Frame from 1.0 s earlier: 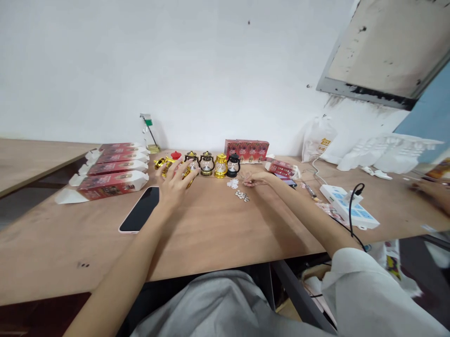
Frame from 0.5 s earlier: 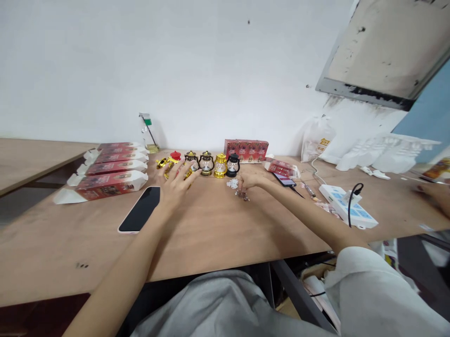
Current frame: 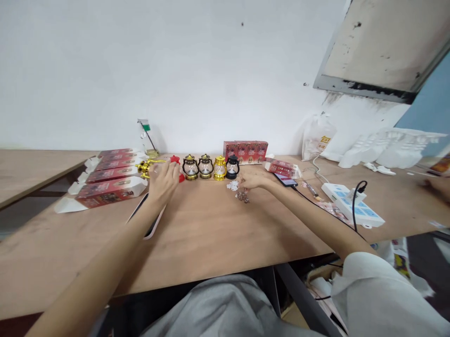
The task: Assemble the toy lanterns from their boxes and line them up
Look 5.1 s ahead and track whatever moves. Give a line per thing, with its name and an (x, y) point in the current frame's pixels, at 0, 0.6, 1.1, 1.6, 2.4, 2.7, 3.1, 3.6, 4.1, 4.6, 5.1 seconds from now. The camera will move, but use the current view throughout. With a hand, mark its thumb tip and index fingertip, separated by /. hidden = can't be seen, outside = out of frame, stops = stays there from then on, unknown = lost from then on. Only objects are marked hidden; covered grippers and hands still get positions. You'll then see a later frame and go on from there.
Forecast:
gold toy lantern: (149, 168) (148, 164) (158, 170) (163, 172) stops
red cardboard lantern box: (229, 152) (229, 152) (229, 152) (229, 152) (229, 152) (229, 149) (231, 144) (221, 163) (198, 184) (192, 181) (195, 181)
left hand: (174, 174)/(182, 164) (166, 173)/(168, 178) (172, 182)/(173, 187) (195, 188)/(199, 188) (218, 202)/(216, 189) (218, 204)/(215, 191) (218, 226)/(218, 205) (230, 231)/(231, 208) (197, 183)/(201, 186) (190, 181)/(195, 184) (195, 182)/(198, 184)
right hand: (242, 188)/(241, 191) (241, 181)/(241, 184) (243, 181)/(243, 181) (250, 151)/(247, 148) (237, 152)/(232, 144) (234, 153)/(231, 145) (235, 148)/(229, 132) (236, 167)/(235, 170) (221, 190)/(220, 189) (220, 195)/(215, 193) (216, 200)/(213, 186)

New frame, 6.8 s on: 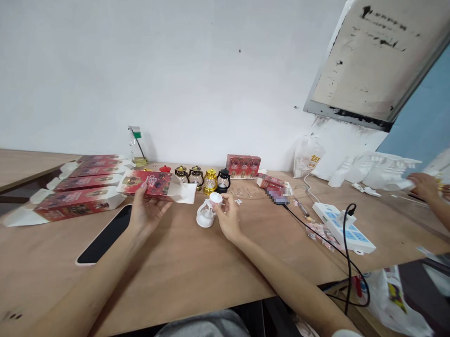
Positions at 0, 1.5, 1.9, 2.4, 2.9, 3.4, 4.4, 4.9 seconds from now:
red cardboard lantern box: (152, 184) (182, 199) (181, 200) (180, 200) (174, 194) stops
left hand: (150, 185)/(155, 187) (186, 207)/(185, 189) (184, 206)/(188, 192) (184, 207)/(189, 192) (178, 202)/(184, 187) stops
right hand: (213, 203)/(217, 198) (198, 222)/(212, 205) (195, 226)/(209, 215) (209, 216)/(210, 221) (208, 219)/(203, 221) (207, 217)/(198, 209) (211, 216)/(201, 203) (209, 218)/(201, 208)

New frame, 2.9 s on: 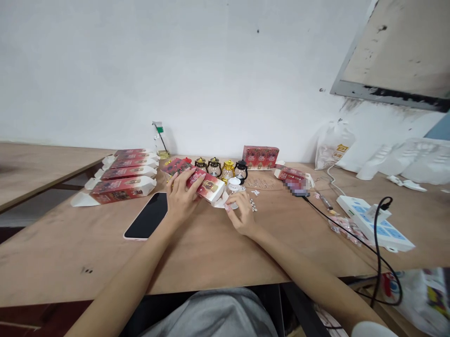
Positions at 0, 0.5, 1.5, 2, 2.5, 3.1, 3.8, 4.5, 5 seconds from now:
red cardboard lantern box: (199, 182) (199, 182) (199, 182) (199, 183) (199, 183) (198, 199) (195, 222) (122, 205) (104, 205)
left hand: (200, 190)/(205, 176) (199, 190)/(203, 174) (200, 188)/(201, 173) (198, 188)/(203, 174) (197, 188)/(203, 175) (193, 206)/(210, 182) (184, 230)/(210, 214) (113, 226)/(147, 201) (118, 217)/(135, 196)
right hand: (228, 206)/(224, 208) (227, 205)/(219, 196) (230, 204)/(221, 192) (228, 206)/(221, 196) (225, 211)/(217, 203) (216, 215)/(220, 197) (225, 199)/(222, 216) (224, 213)/(220, 216) (218, 219)/(215, 220)

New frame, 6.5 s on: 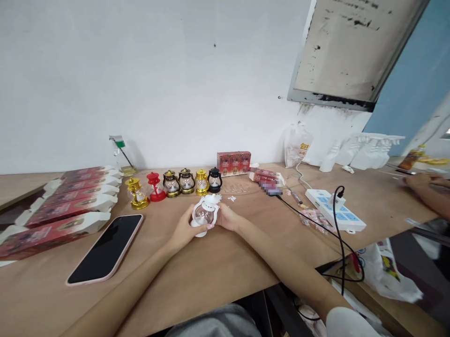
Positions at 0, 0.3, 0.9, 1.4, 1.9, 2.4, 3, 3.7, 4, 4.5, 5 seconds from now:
white toy lantern: (205, 214) (204, 214) (199, 204) (197, 206) (195, 208) (192, 207) (192, 207) (195, 210) (195, 211) (188, 204) (187, 205)
left hand: (212, 224)/(206, 210) (210, 220)/(202, 206) (193, 204)/(194, 203) (189, 203)/(190, 203) (188, 203)/(188, 203) (182, 202)/(184, 203) (190, 205)/(185, 204) (197, 214)/(187, 207) (192, 214)/(184, 207) (187, 206)/(176, 203) (191, 208)/(183, 200)
right hand: (207, 203)/(202, 207) (208, 201)/(209, 205) (215, 196)/(219, 196) (215, 197)/(219, 199) (218, 190)/(219, 199) (214, 193)/(215, 202) (199, 208)/(210, 191) (202, 204)/(206, 198) (212, 192)/(207, 198) (247, 180)/(241, 184) (246, 187)/(245, 187)

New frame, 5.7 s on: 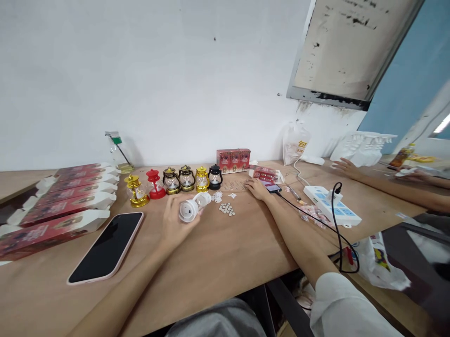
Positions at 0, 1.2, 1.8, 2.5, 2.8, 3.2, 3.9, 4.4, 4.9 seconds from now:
white toy lantern: (194, 206) (193, 216) stops
left hand: (199, 210)/(192, 199) (201, 216)/(202, 207) (201, 216)/(198, 213) (197, 216)/(197, 205) (197, 215)/(197, 204) (197, 215)/(201, 203) (200, 214)/(197, 206) stops
right hand: (247, 184)/(244, 184) (199, 219)/(200, 220) (200, 220)/(203, 223) (234, 192)/(235, 196) (234, 191)/(231, 193) (223, 195)/(219, 194) (200, 216)/(198, 212) stops

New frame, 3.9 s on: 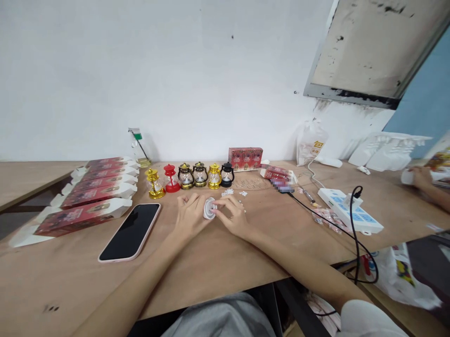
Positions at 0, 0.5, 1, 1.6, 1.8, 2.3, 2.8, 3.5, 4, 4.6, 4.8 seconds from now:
right hand: (214, 210)/(212, 206) (213, 212)/(212, 204) (213, 212)/(212, 207) (212, 212)/(212, 212) (211, 214)/(212, 205) (204, 228)/(214, 208) (205, 228)/(214, 213) (206, 223)/(211, 206) (207, 225)/(213, 208) stops

